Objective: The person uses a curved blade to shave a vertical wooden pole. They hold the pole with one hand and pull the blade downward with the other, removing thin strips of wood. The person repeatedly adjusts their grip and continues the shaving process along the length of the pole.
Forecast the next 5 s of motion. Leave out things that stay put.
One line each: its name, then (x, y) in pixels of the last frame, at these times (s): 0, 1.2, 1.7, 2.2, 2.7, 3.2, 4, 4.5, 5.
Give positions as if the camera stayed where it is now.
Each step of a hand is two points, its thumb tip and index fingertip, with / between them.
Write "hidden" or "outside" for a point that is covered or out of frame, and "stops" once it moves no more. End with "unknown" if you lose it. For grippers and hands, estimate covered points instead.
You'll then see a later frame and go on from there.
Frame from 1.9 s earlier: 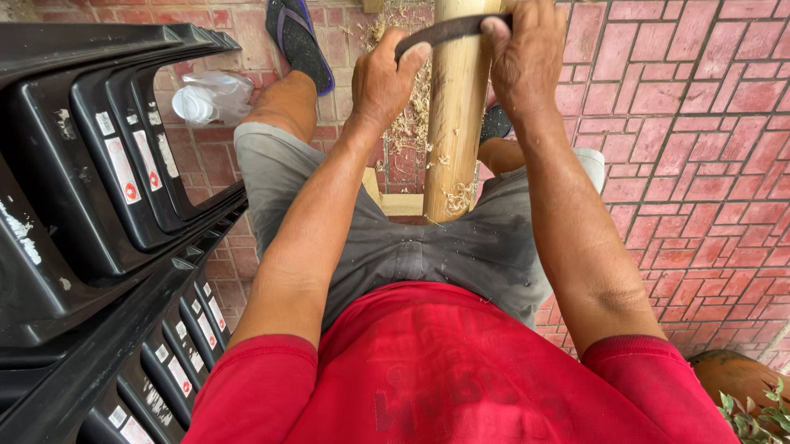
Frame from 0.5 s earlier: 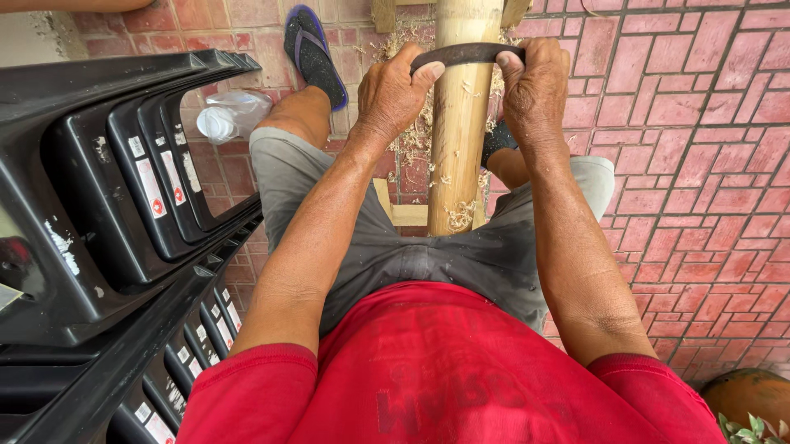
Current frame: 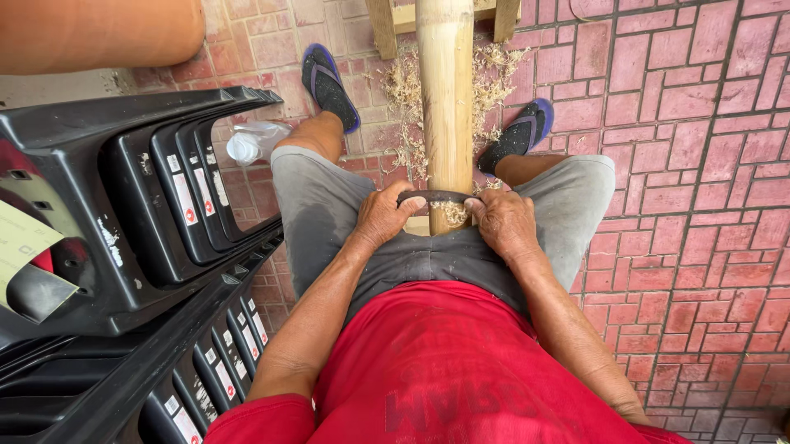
curved dark metal blade: (438, 195) (472, 119) (446, 72) (451, 52) (447, 43) (442, 15) (447, 6) (446, 31) (442, 23)
left hand: (422, 197)/(411, 193) (444, 193)/(469, 197) (416, 87)/(403, 79) (423, 66)/(414, 69) (418, 56)/(401, 71) (418, 43)/(403, 59) (419, 38)/(404, 51) (414, 33)/(403, 52) (414, 41)/(404, 60)
right hand: (465, 199)/(475, 201) (446, 183)/(471, 159) (469, 109)/(488, 61) (477, 52)/(487, 36) (473, 33)/(479, 29) (472, 18)/(482, 14) (476, 17)/(487, 14) (470, 4)/outside (464, 12)/(475, 5)

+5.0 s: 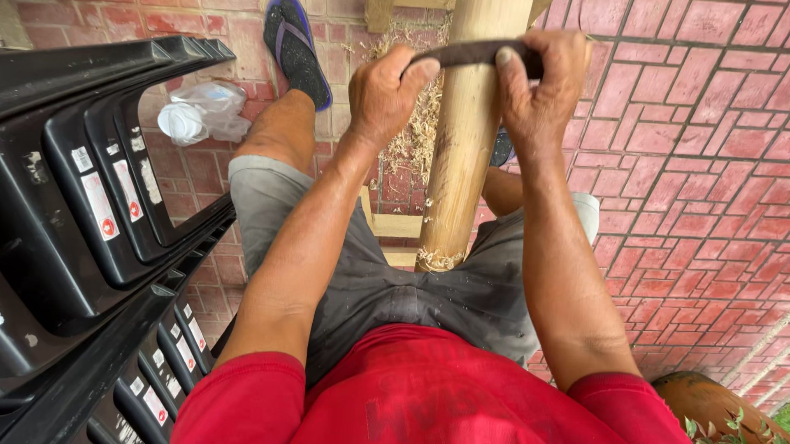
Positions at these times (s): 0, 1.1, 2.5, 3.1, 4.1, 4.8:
curved dark metal blade: (472, 52) (460, 21) (491, 31) (492, 43) (475, 128) (466, 98)
left hand: (434, 64)/(414, 77) (425, 56)/(420, 70) (448, 63)/(415, 74) (459, 50)/(427, 63) (444, 108)/(415, 119) (434, 89)/(421, 102)
right hand: (504, 49)/(518, 45) (492, 35)/(503, 25) (519, 51)/(533, 48) (525, 34)/(532, 33) (510, 98)/(524, 90) (501, 80)/(518, 73)

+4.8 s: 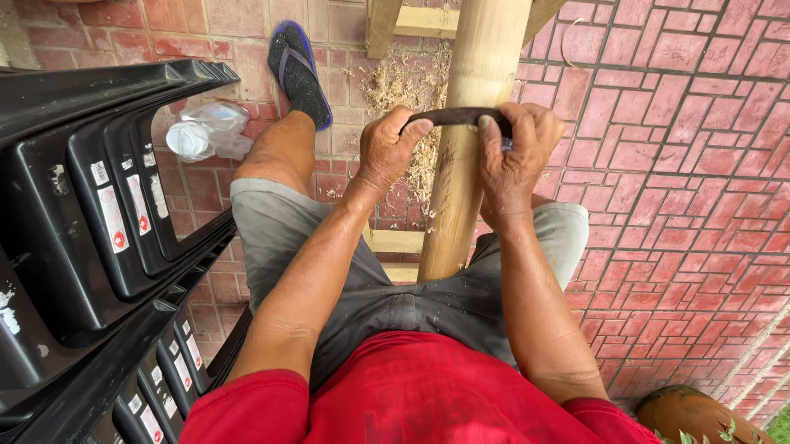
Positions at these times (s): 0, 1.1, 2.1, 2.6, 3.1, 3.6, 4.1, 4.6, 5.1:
curved dark metal blade: (457, 116) (442, 146) (352, 16) (366, 27) (330, 84) (400, 68) (469, 42) (469, 65) (470, 60)
left hand: (428, 108)/(415, 119) (423, 137)/(425, 147) (327, 42)/(354, 86) (338, 55)/(358, 97) (314, 127)/(335, 157) (369, 124)/(367, 144) (440, 72)/(420, 71) (446, 67)/(427, 68) (444, 73)/(425, 75)
right hand: (489, 101)/(504, 94) (454, 152)/(474, 141) (478, 47)/outside (437, 139)/(456, 92) (421, 120)/(429, 70) (444, 157)/(447, 140) (496, 45)/(509, 20) (498, 37)/(504, 17) (502, 42)/(506, 22)

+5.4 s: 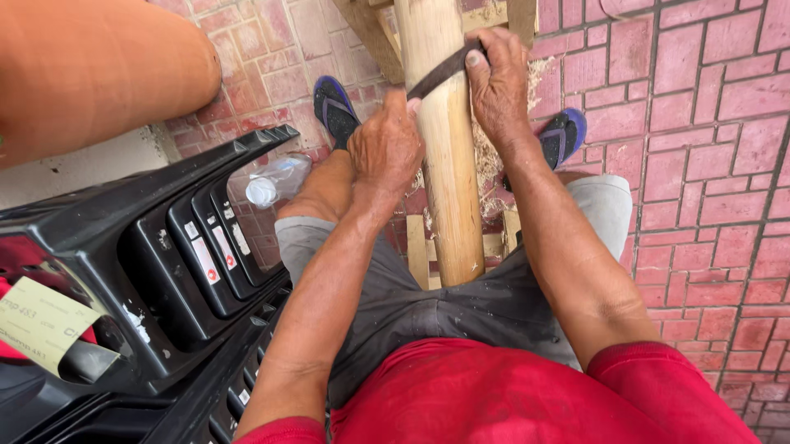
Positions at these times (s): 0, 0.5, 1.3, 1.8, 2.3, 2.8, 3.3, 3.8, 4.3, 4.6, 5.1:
curved dark metal blade: (444, 70) (445, 85) (447, 68) (448, 51) (454, 113) (461, 107) (446, 57) (454, 98) (441, 76) (453, 121) (452, 145)
left hand: (416, 93)/(402, 99) (416, 99)/(403, 105) (416, 93)/(403, 100) (415, 100)/(401, 102) (421, 147)/(407, 153) (421, 132)/(408, 139) (416, 96)/(401, 101) (420, 130)/(407, 140) (409, 116)/(394, 125) (417, 151)/(404, 155) (415, 170)/(404, 175)
right hand: (472, 47)/(475, 29) (471, 50)/(476, 26) (473, 55)/(483, 31) (475, 56)/(489, 31) (477, 110)/(491, 85) (485, 98)/(498, 78) (476, 58)/(490, 36) (479, 90)/(491, 66) (469, 81)/(486, 53) (471, 113)/(489, 90) (474, 140)/(490, 118)

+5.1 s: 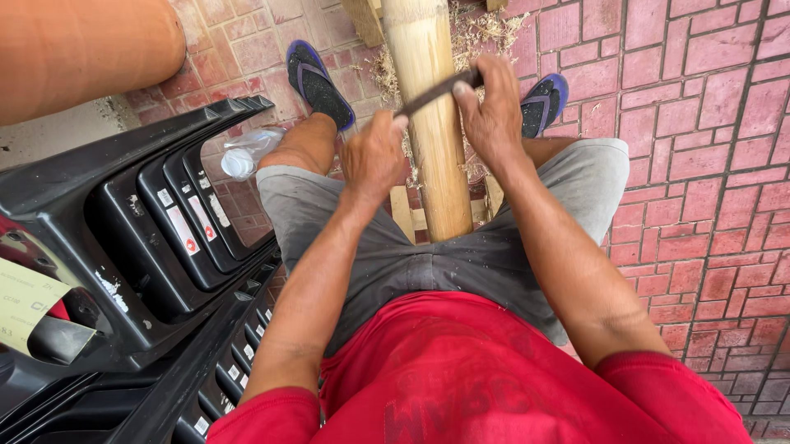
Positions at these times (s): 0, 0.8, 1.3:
curved dark metal blade: (438, 90) (426, 16) (434, 55)
left hand: (403, 116)/(392, 123) (393, 49)/(379, 57) (397, 80)/(386, 89)
right hand: (459, 85)/(475, 61) (454, 15)/outside (459, 52)/(474, 30)

